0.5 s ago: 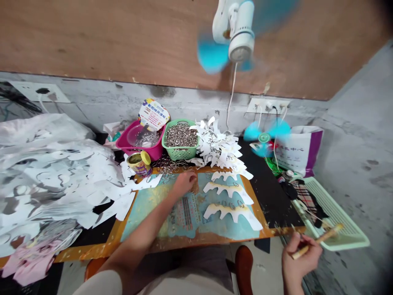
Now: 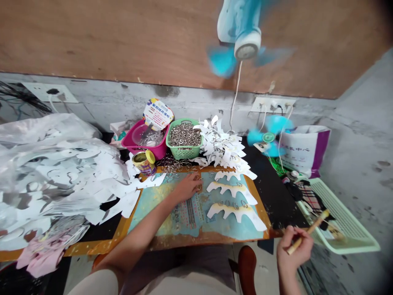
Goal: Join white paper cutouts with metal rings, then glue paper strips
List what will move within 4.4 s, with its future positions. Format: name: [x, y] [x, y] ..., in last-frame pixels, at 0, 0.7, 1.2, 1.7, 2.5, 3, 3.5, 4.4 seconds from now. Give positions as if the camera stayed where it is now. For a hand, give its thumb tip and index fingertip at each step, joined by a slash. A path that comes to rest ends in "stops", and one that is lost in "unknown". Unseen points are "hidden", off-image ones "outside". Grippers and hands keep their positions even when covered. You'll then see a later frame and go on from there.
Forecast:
left hand: [198, 188]/[202, 185] [229, 182]/[229, 178] [231, 183]/[230, 179] [202, 172]/[200, 167] [223, 178]/[220, 175] [236, 183]/[232, 178] [237, 185]/[234, 179] [236, 181]/[235, 176]

